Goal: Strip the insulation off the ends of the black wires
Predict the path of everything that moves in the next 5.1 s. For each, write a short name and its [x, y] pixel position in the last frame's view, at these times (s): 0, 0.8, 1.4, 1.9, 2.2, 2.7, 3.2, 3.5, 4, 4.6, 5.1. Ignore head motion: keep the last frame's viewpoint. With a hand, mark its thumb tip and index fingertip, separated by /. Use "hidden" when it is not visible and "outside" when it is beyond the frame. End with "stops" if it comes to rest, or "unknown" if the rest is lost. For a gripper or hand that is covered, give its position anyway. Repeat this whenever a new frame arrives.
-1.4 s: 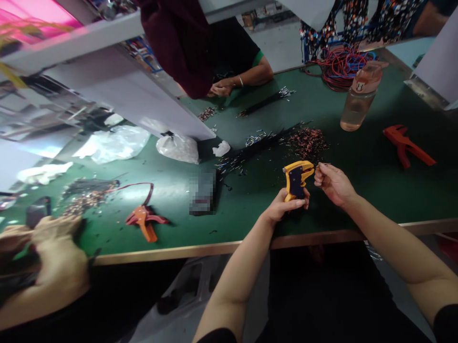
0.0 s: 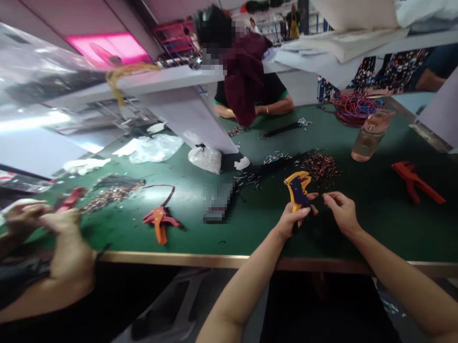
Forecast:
yellow and navy wire stripper: [298, 192] [301, 194] [301, 191] [304, 194] [306, 194] [307, 196] [306, 198] [303, 196] [300, 192] [311, 203] [313, 204]
short black wire: [326, 195] [326, 198] [327, 197] [339, 203] [333, 208] [329, 211] [328, 210] [330, 209] [340, 200] [346, 189] [336, 192]
left hand: [309, 211]/[314, 199] [311, 214]/[315, 200] [311, 211]/[314, 198] [312, 213]/[315, 200] [314, 216]/[318, 205] [314, 215]/[316, 213] [316, 217]/[317, 214] [316, 211]/[310, 213] [311, 212]/[314, 205] [313, 225]/[323, 214] [315, 227]/[324, 217]
right hand: [322, 195]/[323, 198] [320, 198]/[319, 199] [322, 197]/[321, 199] [330, 199]/[326, 202] [322, 204]/[319, 206] [318, 206]/[315, 207] [318, 206]/[315, 209] [318, 206]/[315, 209] [329, 197]/[326, 200] [339, 187]/[338, 192] [336, 188]/[335, 193]

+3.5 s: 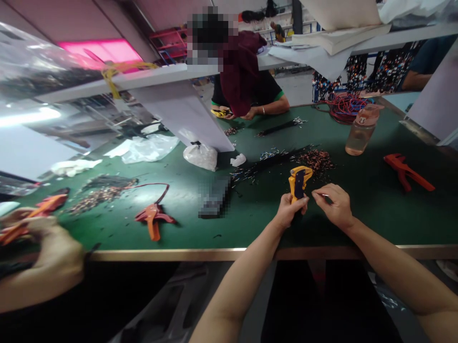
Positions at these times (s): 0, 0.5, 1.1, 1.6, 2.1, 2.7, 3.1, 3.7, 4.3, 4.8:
yellow and navy wire stripper: [298, 186] [295, 182] [306, 192] [308, 193] [306, 192] [306, 192] [298, 185] stops
short black wire: [324, 196] [334, 188] [340, 177] [330, 180] [327, 181] [328, 180] [332, 179] [330, 193] [318, 201] [318, 203]
left hand: [311, 199]/[306, 203] [306, 200]/[310, 195] [308, 212]/[318, 204] [310, 213]/[319, 206] [313, 211]/[317, 209] [316, 210]/[312, 213] [308, 202]/[309, 204] [310, 205]/[313, 197] [309, 205]/[312, 200] [311, 205]/[310, 205]
right hand: [313, 193]/[310, 197] [323, 185]/[321, 189] [333, 174]/[332, 181] [329, 175]/[329, 182] [326, 177]/[325, 184] [326, 177]/[327, 183] [326, 176]/[327, 182] [320, 189]/[317, 191] [310, 198]/[307, 198] [309, 199]/[307, 199]

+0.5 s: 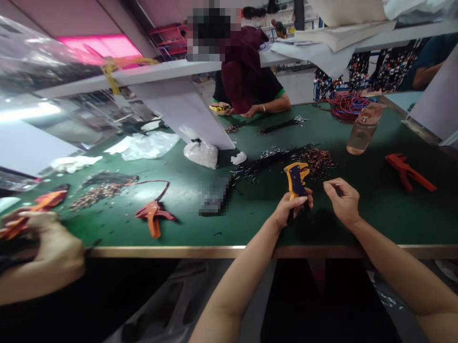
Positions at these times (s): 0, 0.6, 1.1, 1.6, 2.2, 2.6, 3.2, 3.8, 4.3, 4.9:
yellow and navy wire stripper: [296, 181] [307, 191] [308, 192] [307, 191] [307, 191] [298, 184] [299, 184] [299, 185] [300, 186] [292, 181]
short black wire: [335, 187] [341, 176] [331, 179] [328, 180] [329, 179] [333, 178] [331, 192] [319, 200] [319, 202] [327, 194]
left hand: [307, 199]/[310, 194] [309, 211]/[319, 203] [311, 212]/[320, 205] [313, 210]/[317, 208] [317, 209]/[313, 212] [309, 201]/[310, 203] [311, 204]/[313, 196] [310, 204]/[312, 199] [312, 204]/[311, 204] [307, 196]/[304, 199]
right hand: [324, 184]/[321, 188] [334, 174]/[333, 180] [330, 174]/[330, 181] [327, 176]/[326, 184] [327, 176]/[327, 182] [327, 176]/[328, 181] [321, 188]/[318, 190] [311, 197]/[307, 197] [310, 198]/[308, 198] [317, 190]/[314, 194]

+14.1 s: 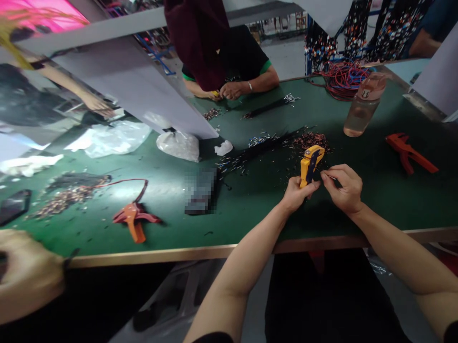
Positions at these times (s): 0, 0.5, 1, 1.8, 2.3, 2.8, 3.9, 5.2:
yellow and navy wire stripper: [310, 168] [309, 168] [307, 167] [307, 169] [298, 162] [314, 174] [313, 175] [306, 162]
short black wire: [332, 178] [334, 177] [335, 179] [333, 180] [337, 176] [352, 159] [340, 163] [331, 166]
left hand: [323, 181]/[311, 193] [321, 190]/[323, 184] [320, 188]/[323, 181] [321, 186]/[317, 188] [314, 177]/[309, 183] [318, 196]/[324, 187] [323, 195]/[317, 196] [319, 183]/[321, 170]
right hand: [322, 174]/[319, 176] [325, 174]/[322, 177] [324, 174]/[323, 178] [323, 174]/[324, 181] [328, 172]/[328, 178] [347, 154]/[346, 162] [339, 159]/[340, 166] [325, 163]/[328, 169]

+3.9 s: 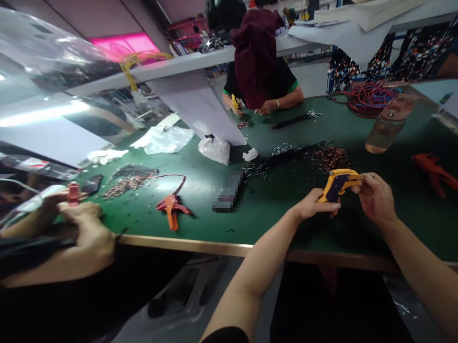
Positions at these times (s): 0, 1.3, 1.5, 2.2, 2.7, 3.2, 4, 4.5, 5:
yellow and navy wire stripper: [335, 188] [329, 174] [329, 175] [326, 176] [329, 178] [329, 179] [327, 178] [331, 182] [333, 185]
short black wire: [363, 178] [353, 181] [351, 181] [361, 188] [353, 192] [351, 193] [358, 190] [368, 178] [361, 177]
left hand: [345, 208]/[337, 209] [341, 196]/[343, 183] [341, 194]/[342, 182] [336, 195]/[339, 184] [338, 199]/[342, 195] [340, 198]/[338, 196] [338, 193]/[327, 199] [336, 202]/[341, 197] [339, 207]/[341, 202]
right hand: [362, 174]/[362, 181] [347, 177]/[349, 183] [344, 179]/[348, 182] [352, 183]/[350, 187] [344, 188]/[343, 190] [343, 188]/[342, 192] [348, 185]/[347, 191] [362, 174]/[360, 181] [360, 175]/[360, 180]

